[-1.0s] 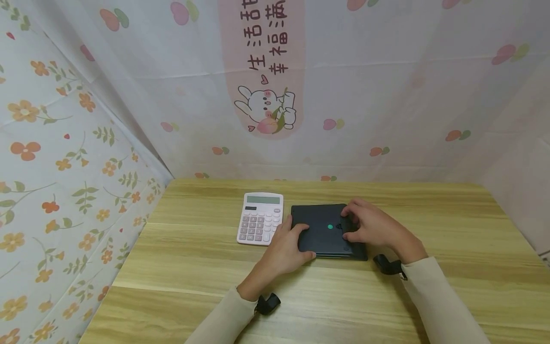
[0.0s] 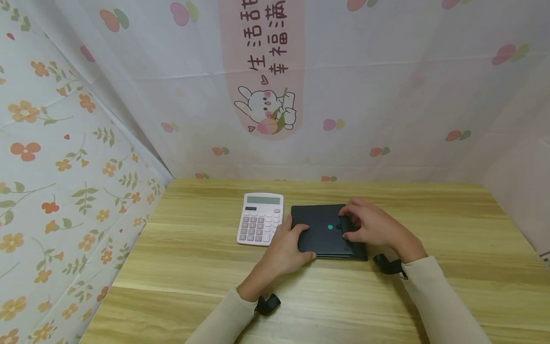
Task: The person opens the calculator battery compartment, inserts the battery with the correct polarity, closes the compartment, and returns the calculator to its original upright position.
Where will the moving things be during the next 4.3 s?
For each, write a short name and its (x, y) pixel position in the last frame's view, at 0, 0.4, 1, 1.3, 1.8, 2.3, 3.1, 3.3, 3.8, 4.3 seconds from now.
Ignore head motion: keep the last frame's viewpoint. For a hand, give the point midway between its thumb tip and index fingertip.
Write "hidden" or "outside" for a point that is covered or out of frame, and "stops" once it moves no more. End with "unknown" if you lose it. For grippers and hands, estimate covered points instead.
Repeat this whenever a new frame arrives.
right hand: (344, 227) (345, 228) (346, 227) (346, 227) (348, 228) (346, 228) (347, 229) (348, 229) (348, 228) (355, 218)

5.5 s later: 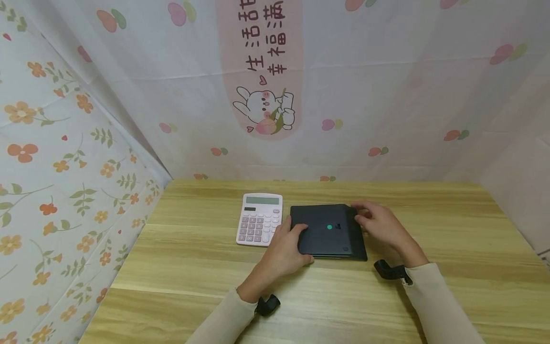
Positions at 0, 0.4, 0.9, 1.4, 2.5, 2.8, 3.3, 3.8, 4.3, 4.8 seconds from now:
large black calculator: (328, 231) (328, 231) (328, 231) (328, 232) (330, 228) (330, 226) (330, 227) (330, 224) (331, 216) (332, 208)
left hand: (312, 244) (313, 245) (316, 244) (318, 245) (319, 239) (320, 238) (315, 236) (313, 235) (308, 226) (306, 221)
right hand: (356, 212) (354, 212) (353, 211) (352, 211) (351, 212) (352, 211) (356, 213) (356, 212) (364, 210) (370, 206)

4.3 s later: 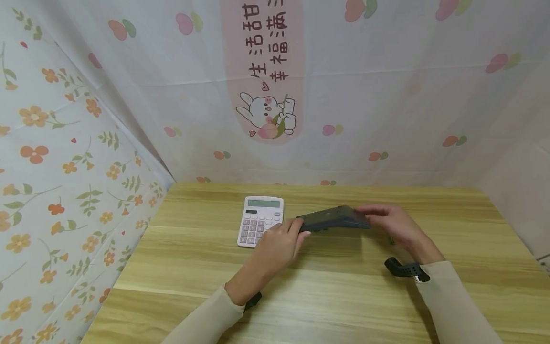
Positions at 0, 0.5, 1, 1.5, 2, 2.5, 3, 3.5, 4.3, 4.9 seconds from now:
large black calculator: (331, 219) (332, 210) (332, 210) (333, 215) (334, 228) (336, 236) stops
left hand: (309, 229) (307, 223) (305, 219) (305, 222) (307, 234) (308, 242) (319, 260) (310, 265) stops
right hand: (363, 213) (369, 209) (374, 205) (374, 204) (372, 205) (370, 207) (366, 209) (363, 208) stops

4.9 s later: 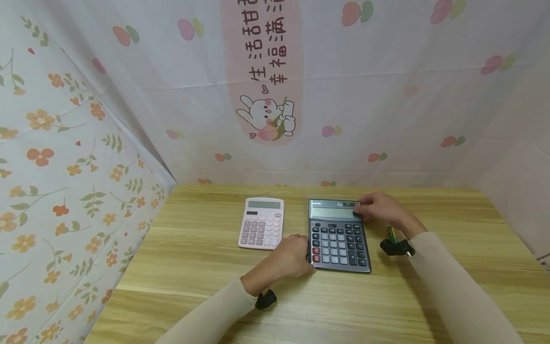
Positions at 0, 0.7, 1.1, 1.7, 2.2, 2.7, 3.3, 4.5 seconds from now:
large black calculator: (339, 235) (338, 235) (338, 235) (338, 235) (338, 235) (338, 235) (343, 231) (351, 220)
left hand: (314, 263) (315, 262) (316, 256) (317, 256) (316, 263) (314, 264) (322, 260) (334, 247)
right hand: (358, 208) (358, 215) (360, 218) (362, 223) (363, 228) (364, 229) (370, 229) (374, 236)

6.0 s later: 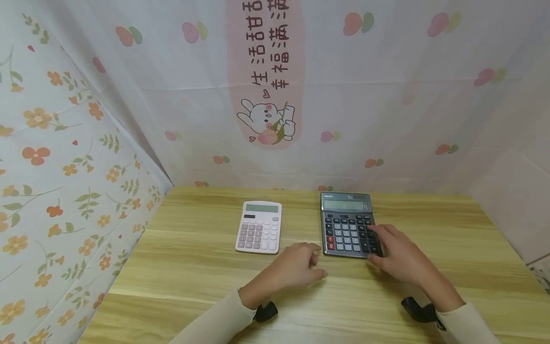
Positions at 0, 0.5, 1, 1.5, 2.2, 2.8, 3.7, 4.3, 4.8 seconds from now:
small pink calculator: (260, 227) (260, 227) (260, 227) (260, 227) (259, 227) (259, 227) (270, 232) (281, 236) (283, 240)
left hand: (325, 268) (303, 255) (265, 239) (248, 238) (245, 239) (247, 243) (257, 247) (267, 251) (268, 254)
right hand: (370, 243) (358, 238) (335, 231) (310, 223) (294, 213) (281, 206) (292, 209) (301, 213) (303, 216)

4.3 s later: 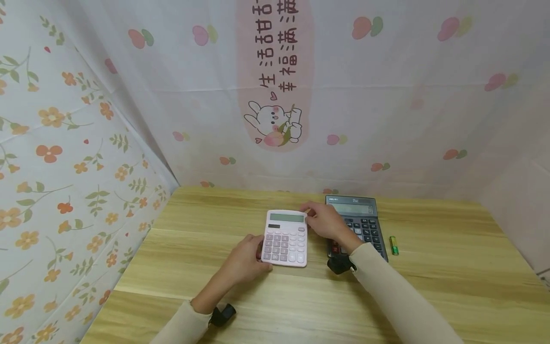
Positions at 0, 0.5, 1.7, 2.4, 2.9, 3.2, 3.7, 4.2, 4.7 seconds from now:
small pink calculator: (285, 238) (288, 242) (286, 238) (285, 226) (282, 223) (282, 221) (283, 220) (285, 225) (285, 228)
left hand: (271, 253) (272, 256) (271, 254) (272, 236) (270, 232) (271, 230) (273, 230) (267, 237) (266, 240)

